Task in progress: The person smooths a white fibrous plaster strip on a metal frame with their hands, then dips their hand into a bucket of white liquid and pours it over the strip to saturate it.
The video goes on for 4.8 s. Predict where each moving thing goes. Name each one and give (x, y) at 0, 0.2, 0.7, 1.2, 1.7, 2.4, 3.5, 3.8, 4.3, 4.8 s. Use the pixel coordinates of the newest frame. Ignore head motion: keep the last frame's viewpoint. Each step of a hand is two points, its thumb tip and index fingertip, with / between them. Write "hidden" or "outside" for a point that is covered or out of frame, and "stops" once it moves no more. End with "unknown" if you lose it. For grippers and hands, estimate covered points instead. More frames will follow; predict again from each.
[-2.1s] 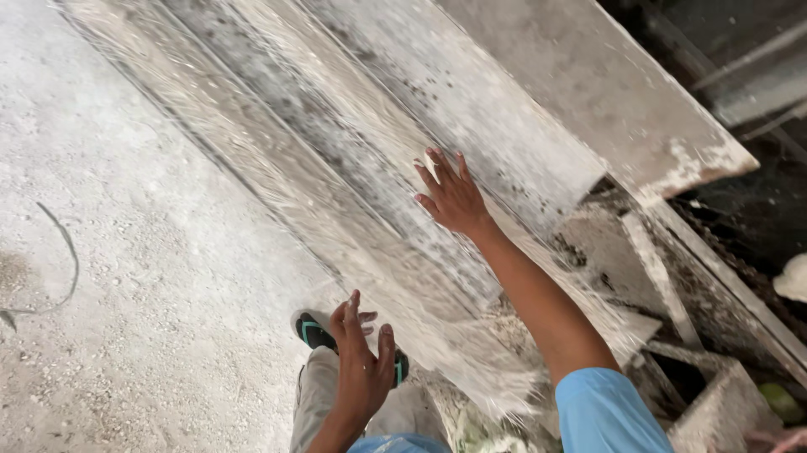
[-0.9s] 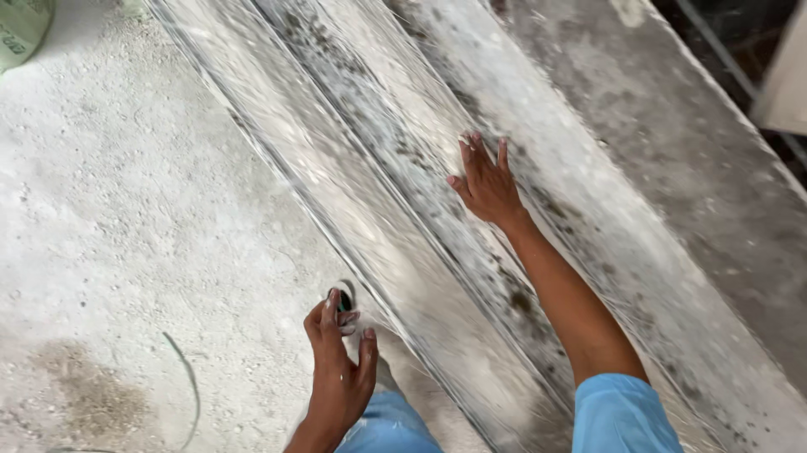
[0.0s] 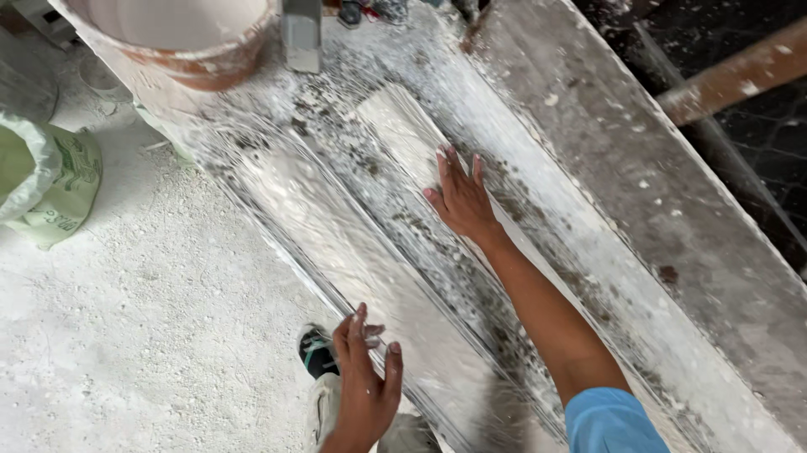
left hand: (393, 344)/(362, 305) (351, 311)/(320, 276) (322, 285)/(290, 254) (324, 272)/(291, 239) (296, 257)/(262, 225) (279, 260)/(240, 229) (301, 281)/(260, 247) (335, 336)/(292, 298) outside outside
right hand: (426, 191)/(441, 151) (393, 149)/(410, 108) (386, 84)/(407, 57) (387, 140)/(399, 107) (317, 224)/(318, 189) (286, 237)/(283, 203) (311, 192)/(312, 157) (379, 279)/(378, 240) (513, 436)/(509, 396) outside

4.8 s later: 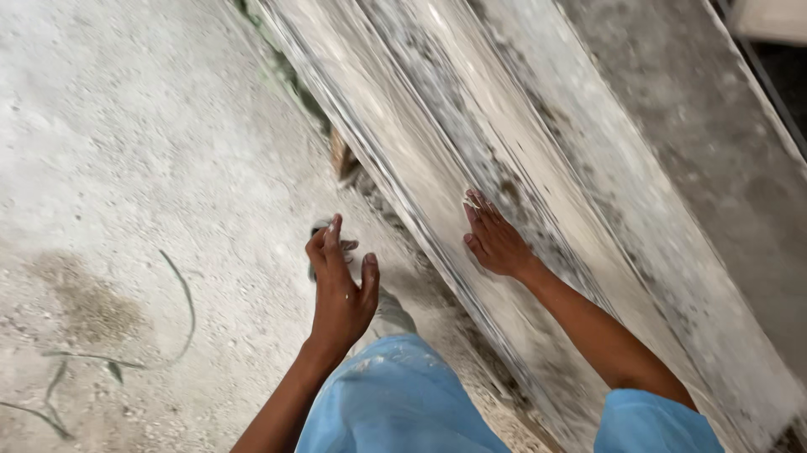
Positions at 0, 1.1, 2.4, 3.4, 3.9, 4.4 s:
left hand: (371, 259)/(338, 218) outside outside outside outside outside
right hand: (468, 233)/(468, 201) outside outside outside/(626, 451) outside (568, 430)/(581, 396)

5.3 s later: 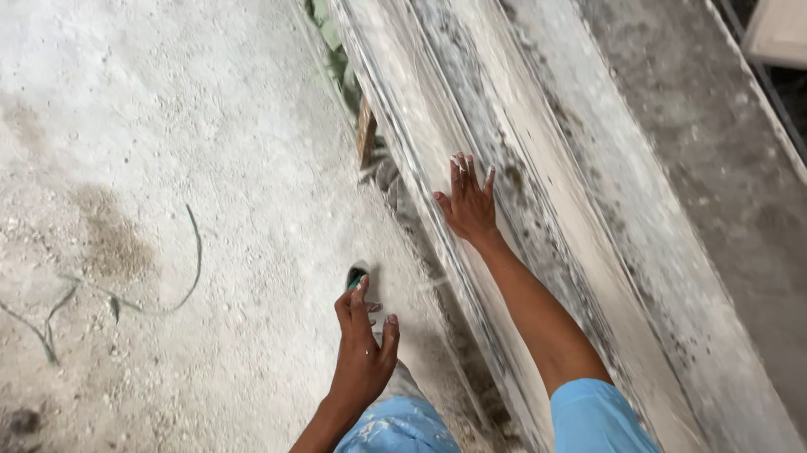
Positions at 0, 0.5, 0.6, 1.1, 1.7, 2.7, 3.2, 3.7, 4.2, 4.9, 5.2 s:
left hand: (393, 319)/(366, 277) (317, 122)/(288, 88) (304, 90)/(277, 61) outside outside outside outside outside outside outside/(442, 19) (415, 92)/(441, 113)
right hand: (432, 189)/(452, 154) (366, 49)/(386, 15) (353, 19)/outside outside outside outside outside outside outside (359, 6)/(386, 28) (385, 68)/(409, 95)

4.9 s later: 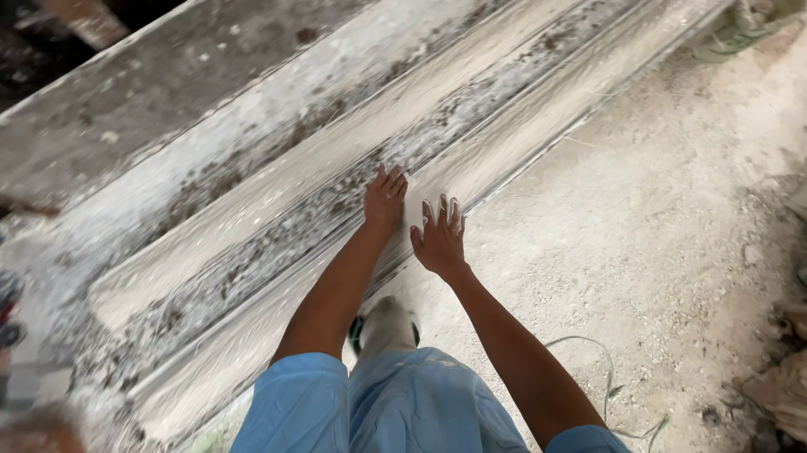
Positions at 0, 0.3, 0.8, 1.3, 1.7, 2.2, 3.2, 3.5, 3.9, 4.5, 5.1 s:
white fibrous plaster strip: (460, 174) (460, 174) (460, 174) (460, 174) (460, 174) (460, 174) (460, 174) (460, 174) (460, 174) outside outside
left hand: (383, 158)/(396, 145) (451, 164)/(465, 137) (535, 105)/(545, 84) outside outside outside outside outside outside outside outside
right hand: (410, 224)/(424, 193) (464, 185)/(478, 160) (547, 124)/(563, 104) (622, 61)/(634, 53) (701, 14)/outside outside outside outside outside outside outside

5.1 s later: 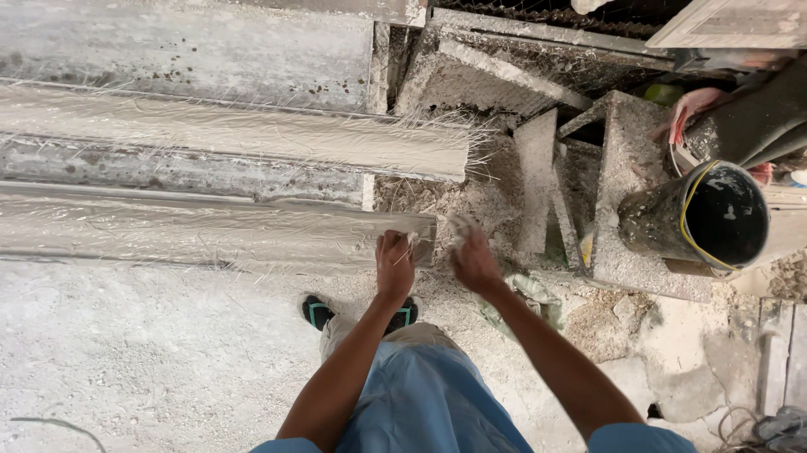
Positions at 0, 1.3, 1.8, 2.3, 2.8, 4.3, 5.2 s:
white fibrous plaster strip: (76, 226) (49, 201) stops
left hand: (414, 239)/(416, 225) (418, 262)/(410, 234) (381, 298)/(370, 275) (375, 303)/(354, 277) (358, 286)/(336, 267) (239, 274)/(238, 255) (55, 262)/(28, 248)
right hand: (445, 237)/(452, 243) (454, 218)/(440, 204) (417, 263)/(413, 232) (351, 263)/(329, 233) (368, 260)/(354, 226) (250, 255)/(236, 220) (32, 243)/(3, 212)

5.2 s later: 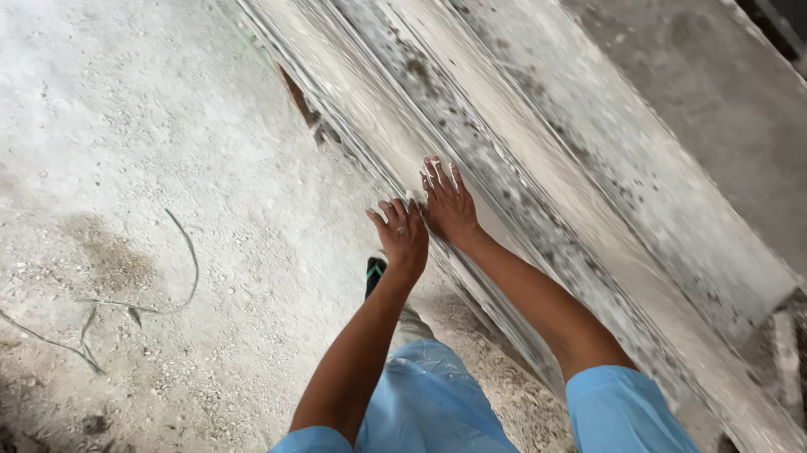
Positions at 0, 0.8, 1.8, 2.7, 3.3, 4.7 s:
left hand: (413, 226)/(406, 200) (295, 54)/(293, 48) (236, 10)/outside outside outside outside
right hand: (415, 202)/(420, 166) (293, 46)/(294, 11) outside outside outside outside

